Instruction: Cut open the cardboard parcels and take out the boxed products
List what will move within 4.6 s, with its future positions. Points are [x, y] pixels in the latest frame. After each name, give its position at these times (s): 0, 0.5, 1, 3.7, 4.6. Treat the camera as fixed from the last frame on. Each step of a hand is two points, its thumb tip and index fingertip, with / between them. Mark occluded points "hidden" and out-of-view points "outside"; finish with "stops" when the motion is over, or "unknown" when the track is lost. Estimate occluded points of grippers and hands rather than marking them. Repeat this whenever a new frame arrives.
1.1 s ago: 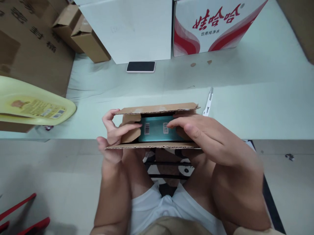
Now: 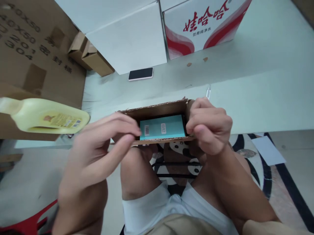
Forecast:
brown cardboard parcel: [156, 122] [146, 118] [143, 125] [119, 89] [119, 89]
teal and white product box: [162, 128] [157, 130] [153, 132] outside hidden
right hand: [192, 127]/[192, 139] [179, 127]/[186, 139] [177, 124]/[181, 136] [181, 78]/[206, 33] unknown

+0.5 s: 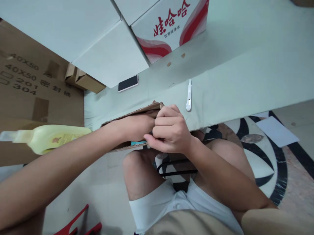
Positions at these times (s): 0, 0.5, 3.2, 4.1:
brown cardboard parcel: [135, 124] [134, 131] [108, 103] [108, 103]
teal and white product box: [143, 134] [140, 136] [75, 25] hidden
right hand: [145, 131]/[159, 139] [146, 128]/[156, 137] [95, 104]/[128, 56] unknown

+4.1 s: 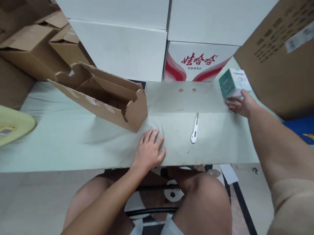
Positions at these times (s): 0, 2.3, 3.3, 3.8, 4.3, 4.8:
brown cardboard parcel: [105, 98] [248, 66] [232, 69] stops
taped brown cardboard parcel: [32, 52] [32, 52] [32, 52] [43, 58] [44, 63] [76, 94]
left hand: [162, 147]/[162, 137] [162, 148]/[162, 139] [122, 120]/[123, 114] [40, 59]/[2, 44] [61, 71]/outside [90, 108]/[56, 97]

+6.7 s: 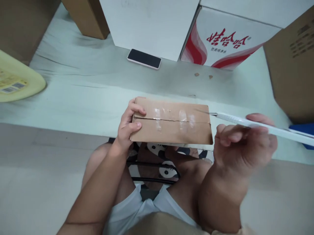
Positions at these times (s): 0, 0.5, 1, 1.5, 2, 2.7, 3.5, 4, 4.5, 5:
white utility knife: [260, 127] [243, 129] [245, 133] [263, 133] [250, 127] [252, 126] [245, 123] [242, 122] [243, 122] [282, 132]
taped brown cardboard parcel: [172, 121] [188, 130] [189, 129] [191, 130] [197, 130] [196, 132] [196, 132] [200, 130] [195, 127] [198, 128]
left hand: [143, 127]/[143, 116] [143, 127]/[140, 117] [143, 127]/[141, 117] [142, 126]/[140, 116] [144, 127]/[141, 117] [145, 128]/[140, 117] [144, 126]/[140, 117] [142, 123]/[141, 116] [139, 122]/[140, 116] [142, 125]/[134, 100]
right hand: [260, 126]/[250, 120] [219, 123]/[215, 123] [219, 124]/[220, 124] [240, 126]/[248, 127] [230, 122]/[234, 124] [232, 120]/[238, 122] [236, 117]/[238, 121] [229, 116]/[233, 119] [233, 117]/[233, 116] [286, 127]/[262, 116]

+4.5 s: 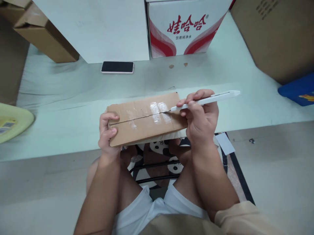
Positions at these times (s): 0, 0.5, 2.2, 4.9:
white utility knife: [204, 101] [243, 100] [192, 101] [192, 101]
taped brown cardboard parcel: [146, 119] [146, 119] [140, 126] [152, 129]
left hand: [113, 129]/[115, 123] [116, 130]/[102, 110] unknown
right hand: [190, 99]/[193, 99] [239, 95]/[223, 90] [179, 134]/[158, 137] [166, 152]/[162, 136]

